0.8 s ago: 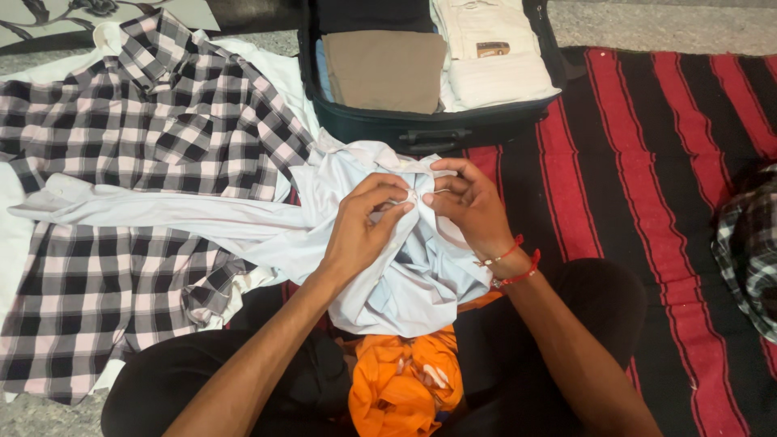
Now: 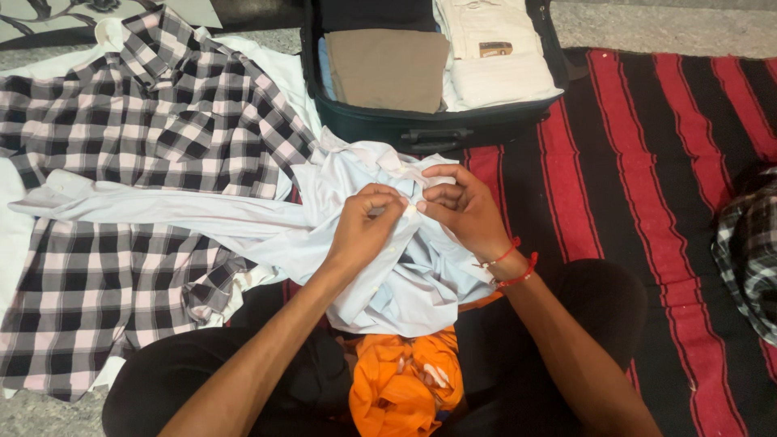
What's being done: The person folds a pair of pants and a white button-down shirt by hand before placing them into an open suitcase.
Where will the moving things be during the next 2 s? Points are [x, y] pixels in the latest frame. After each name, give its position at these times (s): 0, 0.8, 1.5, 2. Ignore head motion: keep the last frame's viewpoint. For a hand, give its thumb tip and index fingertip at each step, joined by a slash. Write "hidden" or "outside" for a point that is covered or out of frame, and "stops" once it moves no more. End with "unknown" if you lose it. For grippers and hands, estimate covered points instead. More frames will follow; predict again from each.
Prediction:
left hand: [402, 204]/[408, 209] [407, 206]/[397, 209] [401, 210]/[399, 162] [402, 205]/[408, 193]

